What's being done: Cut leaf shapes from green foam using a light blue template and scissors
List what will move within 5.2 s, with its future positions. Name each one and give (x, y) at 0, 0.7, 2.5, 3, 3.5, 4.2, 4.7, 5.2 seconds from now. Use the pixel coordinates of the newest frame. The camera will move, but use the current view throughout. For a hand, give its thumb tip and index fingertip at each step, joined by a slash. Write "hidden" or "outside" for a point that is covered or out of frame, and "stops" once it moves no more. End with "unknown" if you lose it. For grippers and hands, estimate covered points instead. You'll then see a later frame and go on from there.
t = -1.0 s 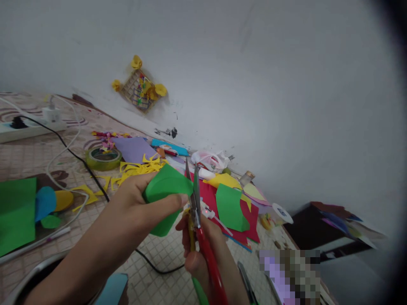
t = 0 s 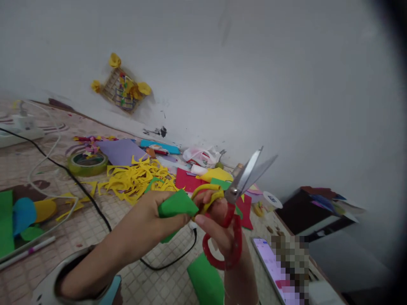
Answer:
green foam piece with leaf outline: (177, 206) (189, 191) hidden hidden (146, 177) hidden hidden (145, 176)
scissors with red and yellow handles: (231, 200) (237, 199) (176, 220) stops
left hand: (192, 216)/(178, 224) (199, 201)/(195, 188) unknown
right hand: (195, 217)/(203, 207) (202, 198)/(210, 196) (132, 286)/(146, 218) (134, 292)/(149, 216) (131, 297)/(153, 219) (132, 298)/(154, 220) (134, 295)/(154, 223) (142, 286)/(154, 227)

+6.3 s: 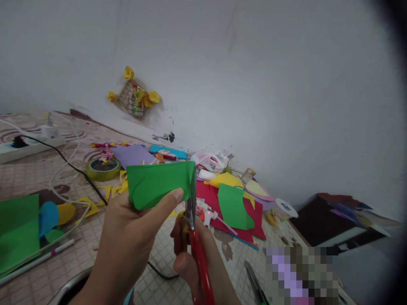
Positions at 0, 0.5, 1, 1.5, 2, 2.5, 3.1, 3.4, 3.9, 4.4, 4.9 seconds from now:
green foam piece with leaf outline: (160, 182) (158, 182) (157, 181) (161, 180) (167, 184) stops
scissors with red and yellow handles: (192, 224) (192, 223) (192, 221) (199, 221) stops
left hand: (182, 190)/(180, 193) (182, 188)/(178, 197) (192, 180)/(192, 191) (182, 187)/(177, 182) (184, 195)/(177, 198) (189, 195)/(181, 203) (186, 197)/(180, 204) (188, 196)/(182, 204) (187, 196)/(182, 202) (187, 198)/(184, 194) (186, 199)/(180, 198)
right hand: (174, 266)/(170, 237) (177, 260)/(169, 240) (176, 259)/(173, 242) (191, 267)/(181, 227) (187, 276)/(179, 225) (191, 274)/(182, 227) (192, 276)/(181, 225) (193, 274)/(180, 226) (192, 275)/(181, 225) (192, 267)/(182, 227) (196, 270)/(183, 233)

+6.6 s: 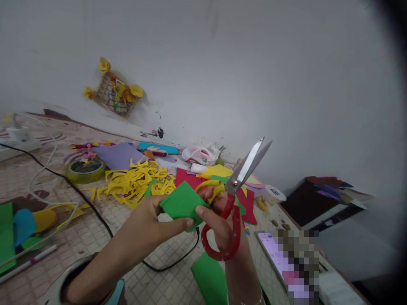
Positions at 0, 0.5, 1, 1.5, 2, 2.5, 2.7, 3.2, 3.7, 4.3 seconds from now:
green foam piece with leaf outline: (184, 203) (127, 168) (112, 166) (135, 179) (136, 179) (135, 180) (136, 181) (134, 180) stops
scissors with red and yellow handles: (230, 191) (181, 213) (158, 225) (172, 219) (174, 220) (173, 219) (172, 219) (172, 220) (174, 219) (175, 218)
left hand: (197, 221)/(195, 218) (151, 172)/(150, 172) (143, 170)/(137, 177) (163, 171)/(163, 178) (162, 192)/(153, 205) (162, 188)/(153, 209) (160, 187)/(154, 203) (160, 186)/(155, 196) (158, 184)/(155, 194) (157, 185)/(152, 194)
right hand: (198, 204)/(205, 199) (159, 245)/(161, 218) (123, 280)/(141, 241) (152, 266)/(151, 229) (149, 279)/(153, 227) (144, 283)/(153, 233) (142, 275)/(153, 234) (148, 273)/(157, 238) (156, 268)/(160, 240) (157, 261)/(165, 239)

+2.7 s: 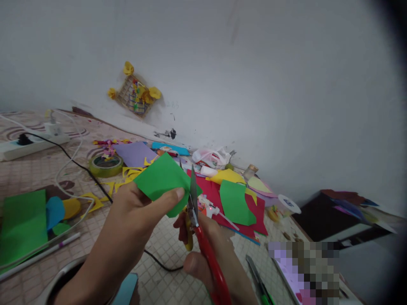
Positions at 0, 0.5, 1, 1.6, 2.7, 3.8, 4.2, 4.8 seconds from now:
green foam piece with leaf outline: (165, 180) (163, 180) (162, 179) (160, 179) (160, 185) stops
left hand: (187, 188)/(181, 203) (187, 187)/(182, 197) (185, 186)/(180, 195) (184, 187)/(178, 195) (186, 196)/(174, 213) (181, 197)/(177, 210) (182, 198)/(172, 210) (180, 197)/(169, 210)
right hand: (176, 273)/(175, 233) (181, 272)/(177, 238) (187, 268)/(179, 240) (186, 261)/(184, 240) (189, 277)/(180, 242) (202, 275)/(185, 242) (203, 276)/(186, 243) (199, 276)/(189, 245)

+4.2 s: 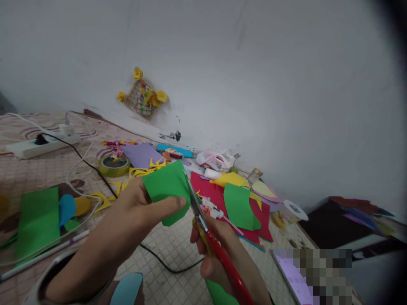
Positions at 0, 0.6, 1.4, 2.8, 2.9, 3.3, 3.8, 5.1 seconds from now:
green foam piece with leaf outline: (168, 187) (167, 187) hidden (154, 169) (147, 166) (166, 180) (175, 189) (176, 190)
scissors with red and yellow handles: (203, 227) (204, 227) (206, 227) (197, 224) (193, 226) (196, 226) (201, 226) (203, 227)
right hand: (211, 277)/(192, 245) (206, 278)/(194, 247) (207, 282)/(196, 244) (184, 268)/(181, 237) (176, 268)/(179, 240) (187, 267)/(178, 238) (191, 270)/(182, 236) (194, 269)/(187, 242)

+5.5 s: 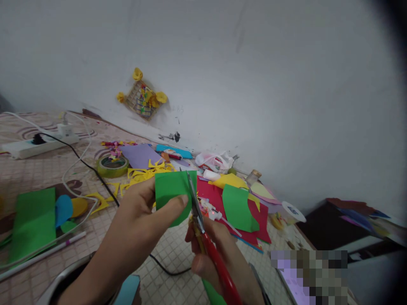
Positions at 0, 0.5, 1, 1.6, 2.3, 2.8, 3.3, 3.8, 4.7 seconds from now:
green foam piece with leaf outline: (174, 191) (173, 192) (172, 192) (192, 211) (188, 205) (150, 181) (173, 196) (177, 200) (176, 200)
scissors with red and yellow handles: (201, 228) (201, 229) (201, 227) (246, 213) (224, 218) (190, 230) (199, 230) stops
left hand: (190, 196)/(189, 203) (191, 195)/(190, 203) (191, 194)/(185, 204) (200, 215)/(198, 223) (194, 196)/(194, 204) (163, 169)/(161, 171) (182, 189)/(175, 206) (186, 193)/(176, 216) (185, 192)/(173, 212)
right hand: (193, 267)/(186, 239) (192, 265)/(187, 237) (191, 265)/(190, 245) (230, 238)/(223, 226) (198, 239)/(200, 223) (172, 267)/(175, 241) (187, 270)/(178, 240) (191, 269)/(183, 236) (190, 266)/(184, 241)

